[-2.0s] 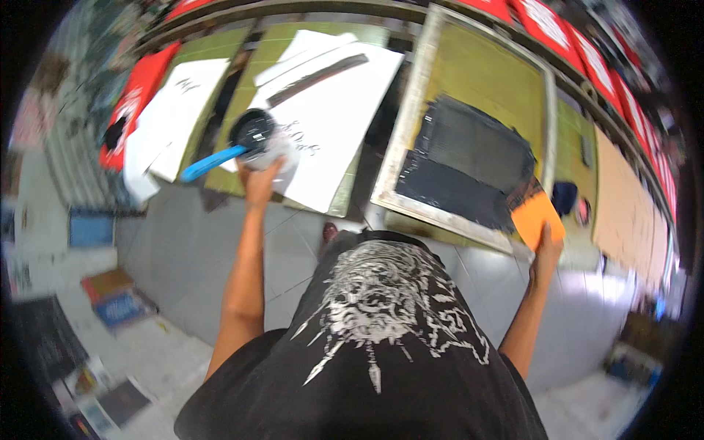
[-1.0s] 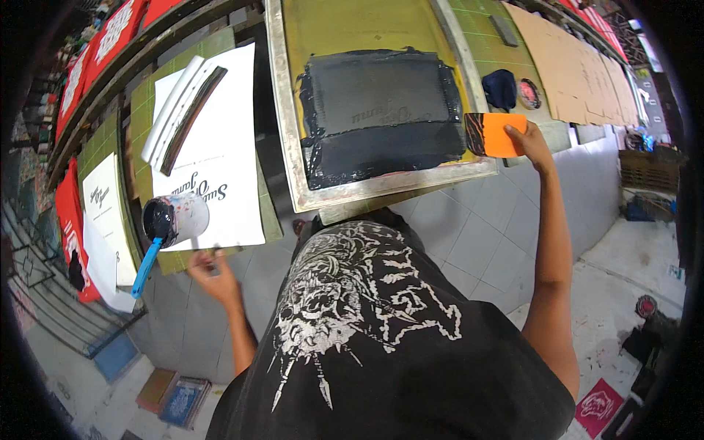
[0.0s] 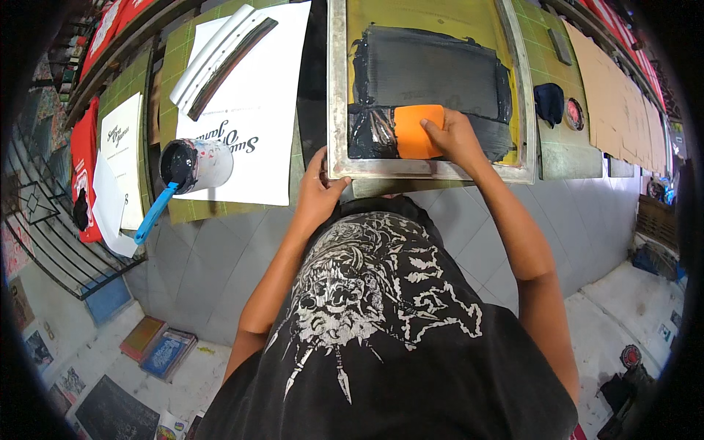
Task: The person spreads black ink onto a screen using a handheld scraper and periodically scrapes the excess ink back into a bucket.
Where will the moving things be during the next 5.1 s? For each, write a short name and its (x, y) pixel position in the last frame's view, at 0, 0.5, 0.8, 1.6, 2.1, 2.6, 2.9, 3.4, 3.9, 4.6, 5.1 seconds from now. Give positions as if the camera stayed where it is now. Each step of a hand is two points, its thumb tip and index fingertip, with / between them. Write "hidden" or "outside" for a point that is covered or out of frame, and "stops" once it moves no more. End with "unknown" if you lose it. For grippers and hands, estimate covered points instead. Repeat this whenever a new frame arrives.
ink bucket with blue-handled stirrer: (196, 165) (196, 165) (196, 165) (196, 165) (196, 164) (197, 161) (199, 157) (362, 76) (391, 46) (351, 53) (366, 51)
orange plastic scraper: (407, 132) (390, 133) (387, 131) (400, 120) (406, 114) (418, 109) (431, 101) (485, 11) (481, 54) (469, 75) (535, 59)
left hand: (348, 179)/(331, 150) (348, 180)/(332, 150) (347, 178)/(331, 148) (340, 178)/(318, 151) (222, 178)/(178, 192) (222, 160)/(183, 161) (229, 157)/(189, 156) (389, 116)/(336, 69) (421, 93)/(353, 35) (394, 103)/(307, 44) (405, 103)/(321, 43)
right hand: (425, 122)/(425, 119) (402, 123)/(401, 123) (399, 124)/(397, 120) (416, 113)/(407, 110) (423, 108)/(415, 104) (435, 106)/(429, 100) (450, 101)/(443, 94) (534, 19)/(517, 6) (517, 95)/(521, 67) (508, 124)/(506, 97) (552, 102)/(557, 76)

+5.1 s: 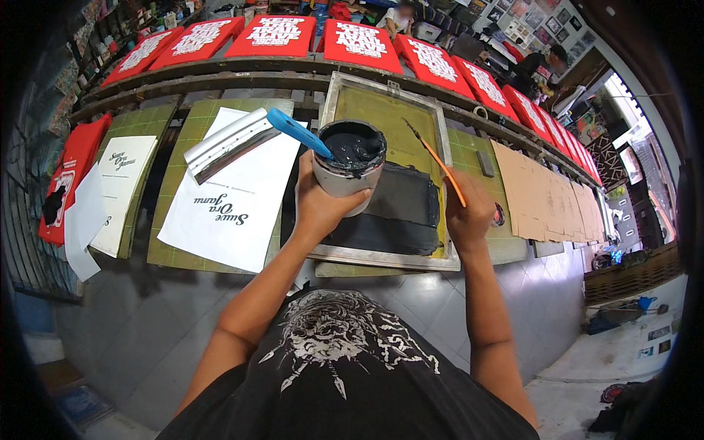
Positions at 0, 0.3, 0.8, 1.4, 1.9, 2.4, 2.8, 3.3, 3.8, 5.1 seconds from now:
ink bucket with blue-handled stirrer: (349, 162) (350, 166) (331, 166) (345, 176) (336, 170) (330, 175) (321, 175) (323, 178) (286, 185) (211, 227)
orange plastic scraper: (438, 163) (394, 161) (421, 172) (409, 161) (402, 188) (386, 180) (422, 168) (383, 199) (454, 193) (374, 156)
left hand: (365, 195)/(324, 152) (368, 197)/(326, 157) (348, 198)/(306, 161) (359, 206)/(322, 167) (353, 201)/(314, 163) (348, 204)/(308, 166) (339, 203)/(301, 169) (337, 209)/(311, 176) (301, 215)/(283, 191) (220, 248)/(196, 237)
right hand: (449, 186)/(449, 169) (410, 190)/(411, 169) (432, 191)/(433, 178) (422, 183)/(421, 174) (420, 207)/(417, 190) (405, 209)/(400, 190) (438, 187)/(439, 173) (399, 185)/(391, 184) (472, 189)/(465, 186) (384, 157)/(383, 160)

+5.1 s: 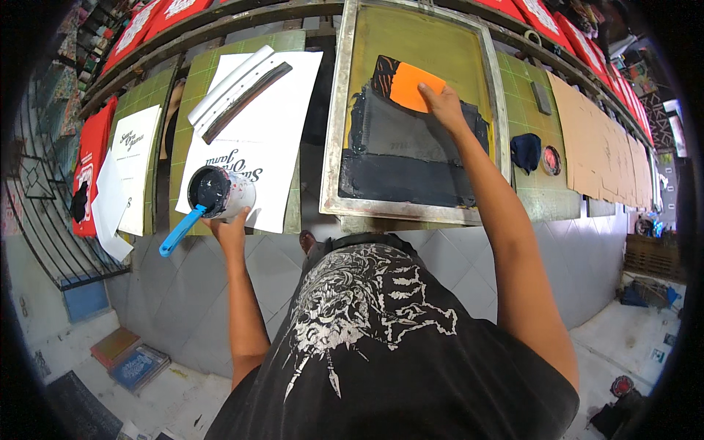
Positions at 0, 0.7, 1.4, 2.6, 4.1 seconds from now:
ink bucket with blue-handled stirrer: (222, 194) (221, 194) (221, 194) (221, 194) (384, 128)
orange plastic scraper: (408, 85) (378, 94) (376, 170) (389, 163) (457, 89)
left hand: (240, 207)/(214, 200) (334, 219)/(315, 191) (336, 217)/(322, 192) (247, 225)/(218, 229) (400, 160)/(358, 109)
right hand: (419, 86)/(419, 88) (391, 92)/(393, 92) (388, 169)/(389, 165) (404, 159)/(397, 157) (480, 114)/(482, 98)

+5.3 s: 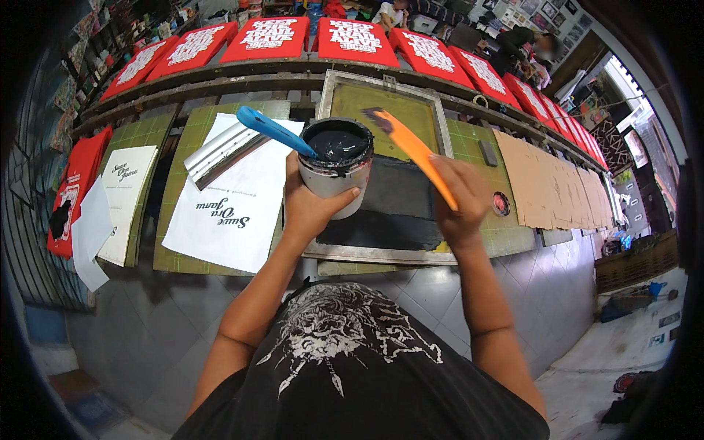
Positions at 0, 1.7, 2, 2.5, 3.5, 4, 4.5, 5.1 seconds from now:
ink bucket with blue-handled stirrer: (336, 161) (328, 168) (317, 168) (310, 170) (292, 177) (230, 204) (213, 225) (211, 231)
orange plastic scraper: (414, 152) (381, 161) (386, 167) (356, 154) (365, 183) (436, 202) (401, 187) (340, 182)
left hand: (356, 193)/(316, 153) (350, 196)/(304, 157) (343, 194)/(296, 157) (336, 195)/(291, 160) (318, 203)/(278, 174) (249, 218)/(214, 201) (227, 235)/(191, 224) (221, 251)/(193, 250)
right hand: (435, 178)/(434, 159) (386, 178)/(390, 162) (408, 194)/(402, 174) (384, 183)/(375, 159) (381, 169)/(372, 168) (452, 196)/(448, 193) (415, 181)/(414, 172) (339, 167)/(338, 166)

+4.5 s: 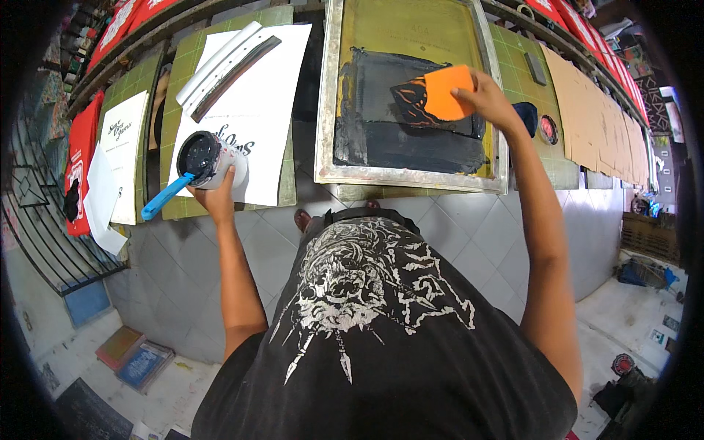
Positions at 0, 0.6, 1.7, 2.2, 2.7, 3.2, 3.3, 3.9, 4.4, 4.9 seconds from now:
ink bucket with blue-handled stirrer: (211, 162) (211, 168) (211, 167) (211, 167) (211, 167) (211, 164) (212, 164) (215, 154) (295, 76) (296, 69)
orange plastic scraper: (437, 96) (360, 88) (351, 130) (354, 124) (370, 112) (380, 108) (386, 106) (403, 83) (381, 49) (415, 55)
left hand: (232, 167)/(191, 164) (228, 184)/(199, 189) (337, 187)/(314, 168) (337, 187)/(311, 169) (240, 199)/(201, 205) (235, 168)/(205, 164) (234, 166)/(206, 164) (247, 162)/(212, 152) (333, 95)/(276, 73) (343, 89)/(279, 60)
right hand: (454, 90)/(452, 79) (357, 71)/(356, 70) (345, 115)/(339, 116) (349, 104)/(346, 107) (375, 90)/(368, 93) (395, 88)/(386, 84) (400, 89)/(392, 84) (431, 81)/(428, 70) (423, 77)/(420, 59) (450, 95)/(437, 75)

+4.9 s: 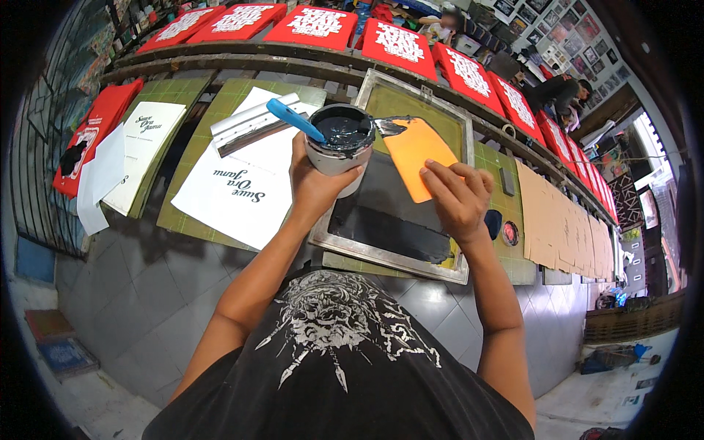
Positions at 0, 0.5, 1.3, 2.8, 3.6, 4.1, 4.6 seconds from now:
ink bucket with blue-handled stirrer: (340, 143) (270, 170) (237, 207) (279, 131) (222, 191) (208, 194) (213, 194)
orange plastic scraper: (417, 155) (405, 176) (350, 212) (330, 140) (505, 199) (470, 179) (458, 172)
left hand: (361, 169)/(325, 133) (289, 193)/(257, 167) (245, 221)/(221, 205) (310, 151)/(271, 123) (232, 203)/(213, 187) (205, 215)/(176, 206) (256, 271)/(233, 264)
right hand: (433, 185)/(428, 170) (419, 164)/(419, 160) (350, 200)/(350, 199) (354, 171)/(345, 158) (525, 197)/(523, 194) (480, 170)/(479, 164) (461, 159)/(464, 159)

